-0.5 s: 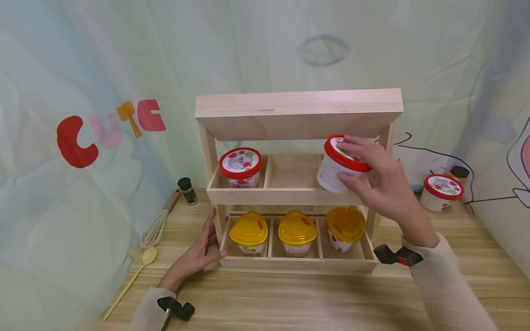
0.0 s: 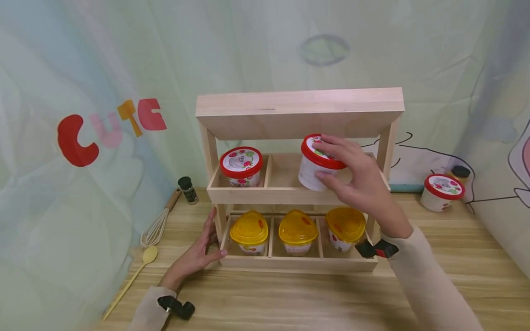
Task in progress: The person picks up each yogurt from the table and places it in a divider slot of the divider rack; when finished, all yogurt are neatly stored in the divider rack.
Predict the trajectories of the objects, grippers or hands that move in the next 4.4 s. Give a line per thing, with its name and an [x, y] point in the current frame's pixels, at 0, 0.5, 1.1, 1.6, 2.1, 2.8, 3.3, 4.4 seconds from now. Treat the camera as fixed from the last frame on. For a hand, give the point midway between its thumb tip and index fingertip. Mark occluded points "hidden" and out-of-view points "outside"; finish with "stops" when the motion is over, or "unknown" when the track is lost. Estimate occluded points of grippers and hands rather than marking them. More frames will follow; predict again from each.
white yogurt cup with red lid: [320, 163] [306, 162] [294, 162] stops
right hand: [306, 162] [291, 160] [278, 164] [278, 167] [280, 167] [295, 165] [325, 165] [382, 166]

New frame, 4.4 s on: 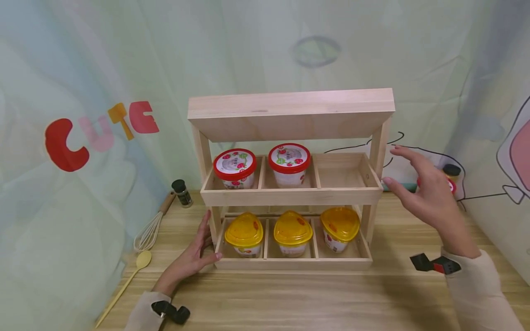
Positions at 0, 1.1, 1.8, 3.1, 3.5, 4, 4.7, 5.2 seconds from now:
white yogurt cup with red lid: [444, 188] [444, 188] [430, 190] stops
right hand: [375, 166] [400, 176] [407, 179] [409, 188] [411, 190] [414, 191] [414, 192] [418, 187]

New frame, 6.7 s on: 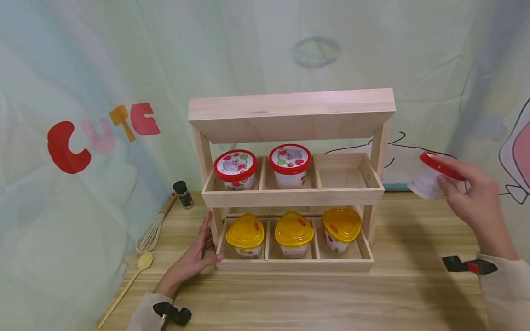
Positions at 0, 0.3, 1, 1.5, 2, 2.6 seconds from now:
white yogurt cup with red lid: [433, 177] [431, 173] [408, 172] [389, 170] [368, 166] hidden
right hand: [424, 165] [423, 165] [403, 172] [383, 170] [359, 166] unknown

